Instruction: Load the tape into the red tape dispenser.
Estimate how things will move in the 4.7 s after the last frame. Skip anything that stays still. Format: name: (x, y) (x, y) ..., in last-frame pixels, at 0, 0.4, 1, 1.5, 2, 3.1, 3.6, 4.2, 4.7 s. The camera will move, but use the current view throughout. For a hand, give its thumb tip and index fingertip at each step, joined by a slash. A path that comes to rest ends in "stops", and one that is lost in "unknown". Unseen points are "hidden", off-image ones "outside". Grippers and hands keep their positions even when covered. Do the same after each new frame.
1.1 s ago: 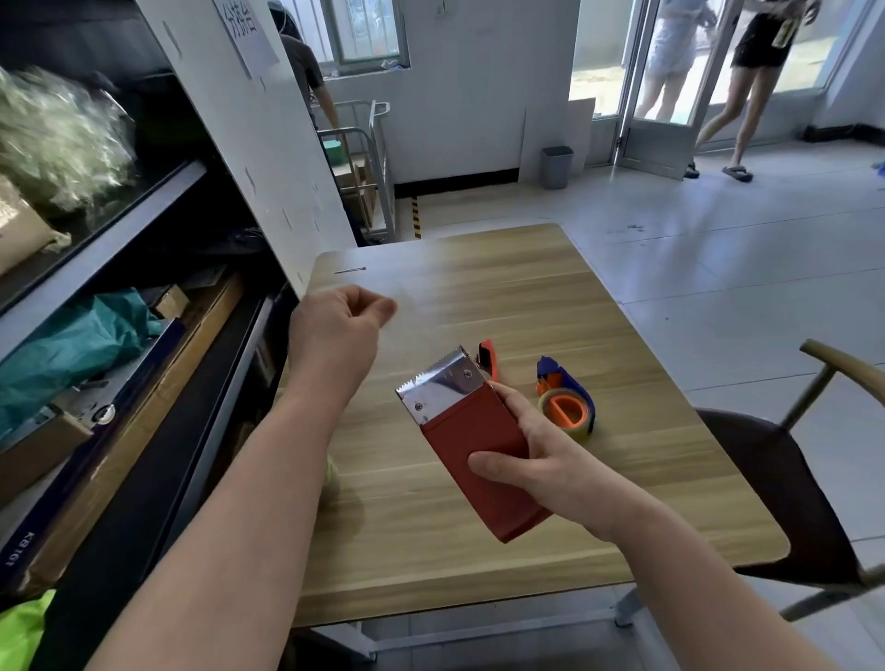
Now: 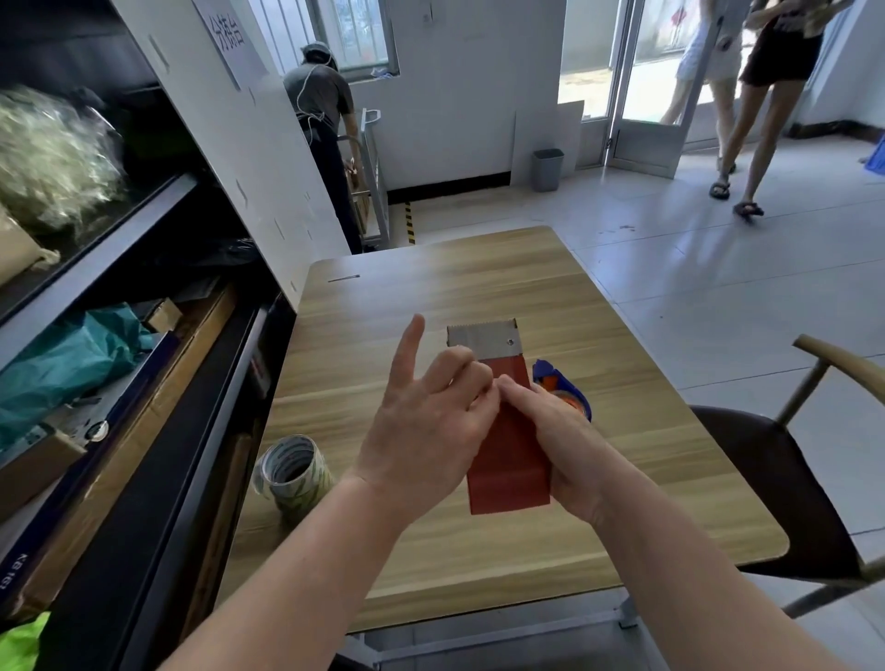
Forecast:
red tape dispenser with metal blade: (501, 419) (504, 405) (498, 411) (499, 411) (507, 426) (539, 406) (475, 437) (404, 443) (389, 399)
left hand: (480, 391)/(484, 387) (461, 340)/(462, 360) (475, 354)/(473, 362) (491, 366)/(482, 379) (499, 378)/(456, 392) (566, 468)/(536, 465) (495, 471)/(478, 482) (427, 465)/(407, 469) (414, 425)/(384, 423)
right hand: (496, 375)/(476, 381) (505, 362)/(494, 359) (483, 383)/(493, 362) (522, 349)/(493, 362) (514, 376)/(495, 379) (587, 375)/(516, 408) (517, 439)/(508, 460) (487, 430)/(477, 433) (465, 406)/(457, 408)

